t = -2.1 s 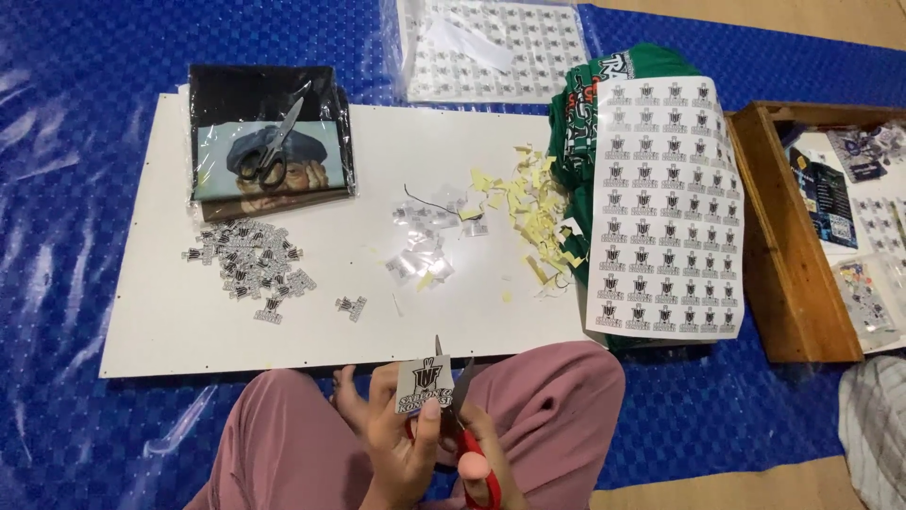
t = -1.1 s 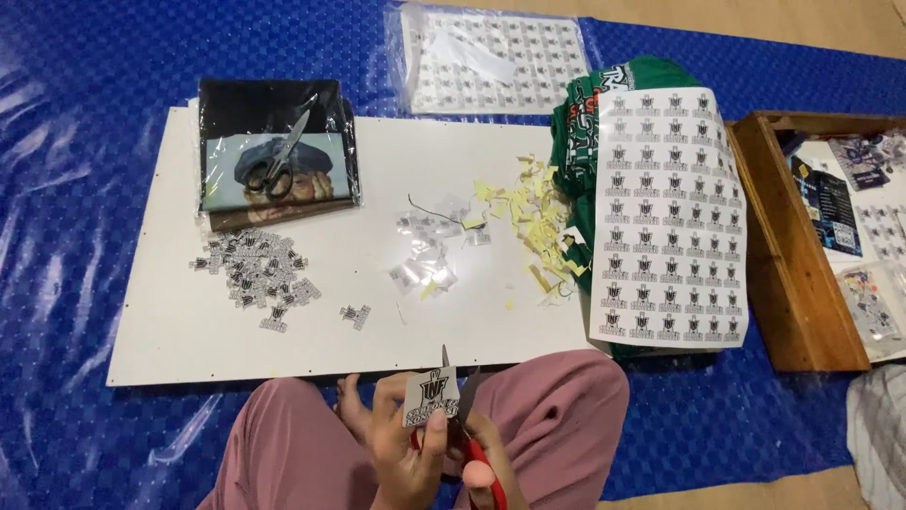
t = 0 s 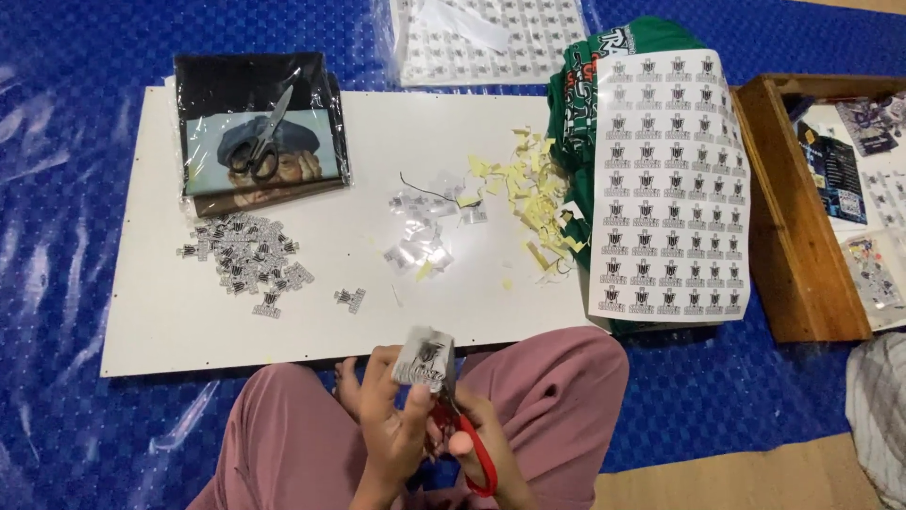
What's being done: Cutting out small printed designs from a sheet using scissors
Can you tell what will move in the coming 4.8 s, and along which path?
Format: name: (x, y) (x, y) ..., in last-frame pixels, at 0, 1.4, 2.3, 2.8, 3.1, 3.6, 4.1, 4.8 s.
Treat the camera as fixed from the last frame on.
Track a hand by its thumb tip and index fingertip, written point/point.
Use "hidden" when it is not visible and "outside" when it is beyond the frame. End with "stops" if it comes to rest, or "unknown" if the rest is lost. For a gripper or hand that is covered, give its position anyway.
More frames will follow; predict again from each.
small printed logo cutout: (423, 358) (427, 378) (429, 382) (426, 373) (427, 373) (428, 374) (430, 367) (447, 363)
left hand: (424, 385)/(434, 359) (438, 391)/(436, 373) (434, 398)/(433, 382) (428, 393)/(428, 387) (428, 395)/(429, 397) (428, 398)/(427, 391) (419, 405)/(435, 392) (438, 394)/(429, 401)
right hand: (459, 445)/(416, 396) (462, 464)/(426, 398) (472, 467)/(416, 427) (466, 461)/(426, 439) (458, 460)/(421, 430) (456, 460)/(424, 432) (447, 444)/(428, 436) (468, 454)/(422, 420)

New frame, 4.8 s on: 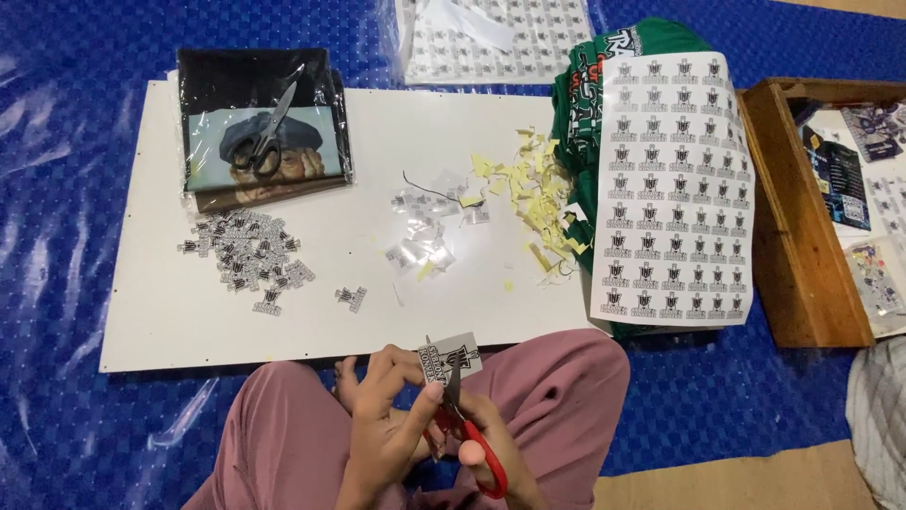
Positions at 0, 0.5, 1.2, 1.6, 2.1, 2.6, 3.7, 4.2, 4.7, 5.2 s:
small printed logo cutout: (449, 361) (447, 358) (442, 363) (441, 363) (441, 365) (441, 369) (432, 371) (430, 378) (434, 377) (436, 372)
left hand: (439, 392)/(430, 398) (440, 395)/(426, 404) (436, 404)/(418, 418) (436, 403)/(419, 416) (434, 404)/(417, 419) (433, 405)/(416, 419) (436, 410)/(445, 394) (438, 413)/(449, 380) stops
right hand: (468, 453)/(422, 417) (468, 457)/(429, 417) (480, 464)/(440, 443) (484, 458)/(437, 439) (484, 458)/(446, 450) (450, 449)/(444, 450) (464, 432)/(415, 412) (498, 465)/(421, 433) (495, 465)/(420, 423) (468, 435)/(421, 421)

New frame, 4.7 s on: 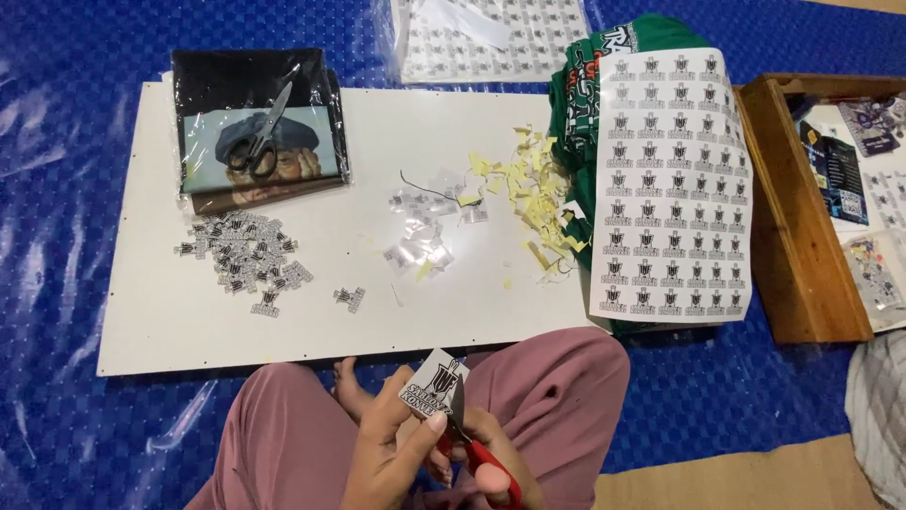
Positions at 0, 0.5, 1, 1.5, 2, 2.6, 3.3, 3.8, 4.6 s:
red-handled scissors: (460, 433) (460, 429) (464, 426) (462, 426) (458, 427) (456, 431) (462, 420) (503, 356) (446, 413)
small printed logo cutout: (433, 384) (435, 378) (432, 382) (426, 390) (423, 396) (422, 397) (417, 390) (434, 393) (430, 357)
left hand: (439, 419)/(451, 385) (440, 416)/(450, 391) (442, 408)/(443, 385) (439, 414)/(442, 384) (435, 416)/(428, 374) (435, 416)/(443, 397) (427, 411)/(409, 361) (445, 419)/(444, 407) (422, 381)/(416, 395)
right hand: (495, 472)/(419, 430) (468, 442)/(421, 428) (464, 431)/(436, 430) (469, 447)/(429, 430) (490, 473)/(450, 409) (485, 475)/(422, 423) (460, 448)/(444, 433) (452, 384)/(465, 355) (454, 469)/(414, 403)

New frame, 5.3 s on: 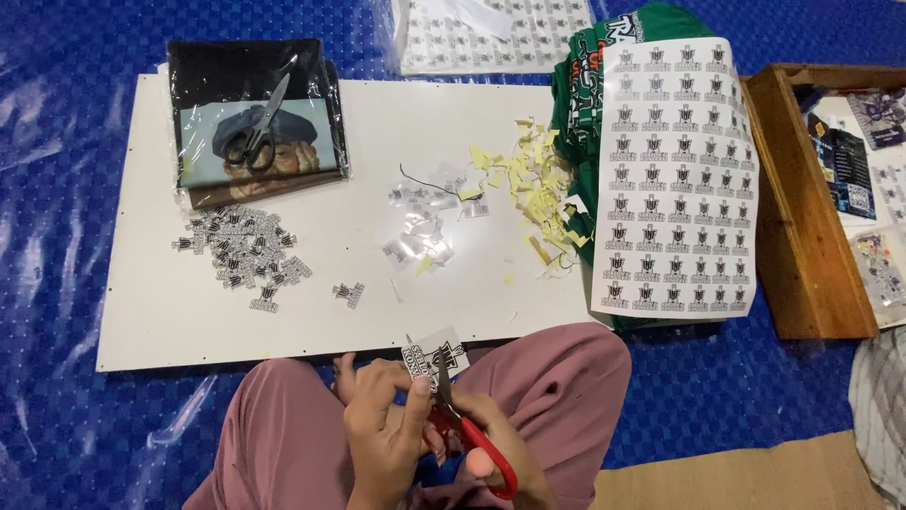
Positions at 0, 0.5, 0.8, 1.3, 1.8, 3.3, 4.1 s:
red-handled scissors: (449, 409) (449, 410) (447, 411) (447, 411) (447, 410) (459, 427) (520, 357)
small printed logo cutout: (435, 358) (437, 361) (436, 361) (434, 362) (433, 360) (422, 392) (444, 367)
left hand: (427, 385)/(422, 405) (429, 388)/(423, 396) (429, 390)/(425, 400) (431, 390)/(423, 403) (433, 389)/(424, 404) (443, 407)/(431, 371) (445, 401)/(444, 383)
right hand: (482, 466)/(444, 389) (486, 468)/(421, 400) (484, 470)/(416, 395) (480, 469)/(409, 398) (480, 472)/(413, 397) (478, 479)/(420, 402) (478, 368)/(490, 343)

